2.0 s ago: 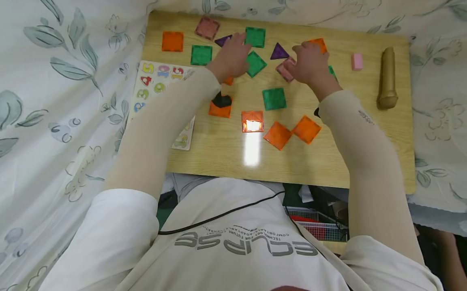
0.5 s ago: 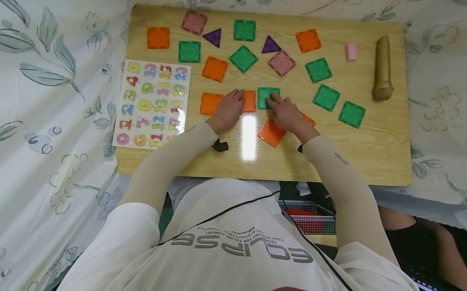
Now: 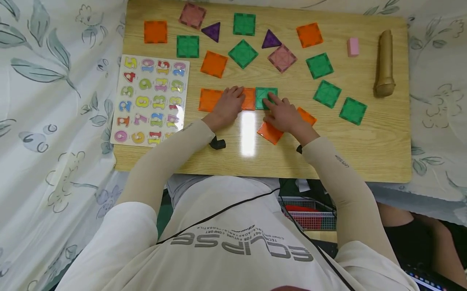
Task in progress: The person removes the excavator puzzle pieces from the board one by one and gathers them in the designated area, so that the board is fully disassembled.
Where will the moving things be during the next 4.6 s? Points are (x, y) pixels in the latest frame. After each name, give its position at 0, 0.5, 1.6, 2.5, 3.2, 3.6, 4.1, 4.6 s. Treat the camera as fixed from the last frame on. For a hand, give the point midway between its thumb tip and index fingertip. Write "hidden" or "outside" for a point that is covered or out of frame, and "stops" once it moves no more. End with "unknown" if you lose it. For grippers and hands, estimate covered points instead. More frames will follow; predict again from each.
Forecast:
orange square magnetic tile: (244, 99) (247, 86) stops
green square magnetic tile: (266, 99) (268, 87) stops
orange square magnetic tile: (210, 100) (210, 100) (229, 120) (245, 115) (243, 107) stops
orange square magnetic tile: (271, 131) (272, 131) (269, 117) (268, 115) (265, 108) stops
orange square magnetic tile: (306, 119) (306, 119) (306, 119) (306, 119) (304, 124) (296, 101) (287, 95) (288, 86)
left hand: (244, 102) (237, 93) (225, 127) (248, 118) (243, 112) (243, 114) (243, 115) (246, 111)
right hand: (266, 107) (271, 115) (270, 107) (267, 105) (305, 118) (299, 97) (289, 87) (316, 99)

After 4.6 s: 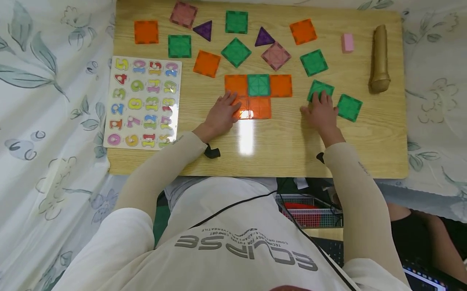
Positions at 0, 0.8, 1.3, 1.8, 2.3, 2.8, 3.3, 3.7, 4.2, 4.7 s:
green square magnetic tile: (321, 92) (282, 108) (283, 106) stops
green square magnetic tile: (349, 107) (349, 107) (349, 107) (353, 107) (313, 124) (281, 127) (282, 126) (282, 126) (281, 127) (279, 137)
left hand: (240, 111) (240, 110) (239, 110) (237, 112) (239, 108) (239, 106) (242, 73) (239, 57) (240, 59) (238, 64)
right hand: (311, 97) (275, 116) (273, 116) (332, 100) (297, 127) (270, 133) (271, 132) (271, 132) (279, 119) (278, 125)

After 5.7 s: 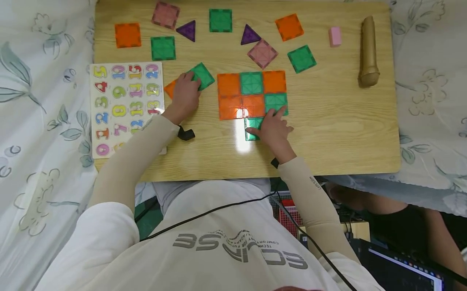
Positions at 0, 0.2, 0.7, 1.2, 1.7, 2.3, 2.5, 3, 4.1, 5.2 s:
orange square magnetic tile: (228, 85) (234, 78) stops
green square magnetic tile: (252, 83) (257, 79) stops
orange square magnetic tile: (231, 107) (234, 101) stops
green square magnetic tile: (201, 77) (201, 77) (211, 103) (221, 123) (235, 129) (238, 122) stops
orange square magnetic tile: (174, 89) (174, 89) (184, 106) (184, 116) (184, 116) (184, 116) (184, 116) (198, 95) (216, 73) (210, 75)
green square magnetic tile: (163, 49) (163, 49) (163, 49) (163, 49) (163, 49) (163, 49) (163, 49) (163, 49) (163, 49) (187, 77)
left hand: (200, 86) (199, 84) (204, 108) (210, 126) (231, 130) (236, 120) (218, 112) (206, 93) (223, 70) (197, 79)

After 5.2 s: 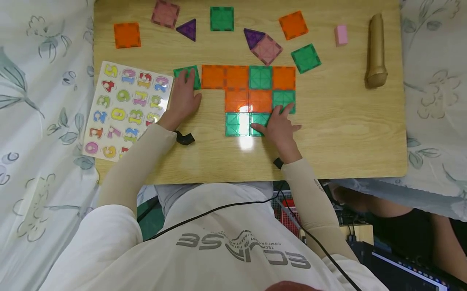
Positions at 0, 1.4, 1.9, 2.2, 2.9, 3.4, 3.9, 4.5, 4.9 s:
green square magnetic tile: (187, 78) (212, 104) (212, 100) (213, 108) stops
green square magnetic tile: (222, 19) (222, 19) (222, 19) (222, 19) (222, 19) (222, 19) (222, 19) (222, 20) (230, 45)
pink square magnetic tile: (266, 49) (266, 49) (266, 49) (266, 49) (266, 49) (259, 53) (262, 57) stops
purple triangle magnetic tile: (252, 37) (252, 37) (252, 37) (252, 37) (252, 37) (251, 38) (264, 24) (269, 21) (269, 21)
left hand: (198, 80) (220, 108) (218, 106) (177, 97) (158, 89) (215, 104) (218, 114) (231, 24) (238, 54)
right hand: (268, 114) (268, 113) (267, 113) (268, 116) (274, 94) (258, 41) (265, 39) (269, 43) (268, 43)

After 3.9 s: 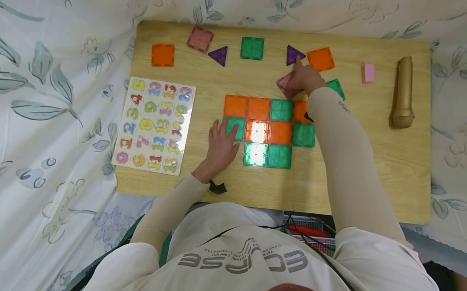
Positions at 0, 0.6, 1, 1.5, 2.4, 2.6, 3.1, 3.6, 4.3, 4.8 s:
orange square magnetic tile: (236, 106) (236, 106) (236, 106) (236, 106) (236, 106) (236, 106) (236, 106) (238, 113) (244, 114) (244, 114)
green square magnetic tile: (252, 48) (254, 49) (258, 71) (263, 86) stops
left hand: (240, 135) (262, 53) (265, 80) (271, 97) (268, 98) (269, 97) (230, 115) (224, 110) (238, 119) (245, 123)
right hand: (293, 68) (296, 72) (295, 72) (292, 73) (282, 105) (283, 105) (286, 106) (284, 106) (267, 93) (257, 90)

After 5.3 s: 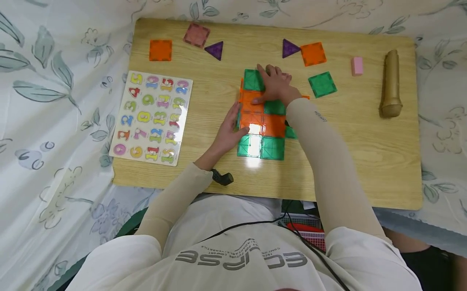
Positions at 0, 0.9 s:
right hand: (256, 81) (260, 69)

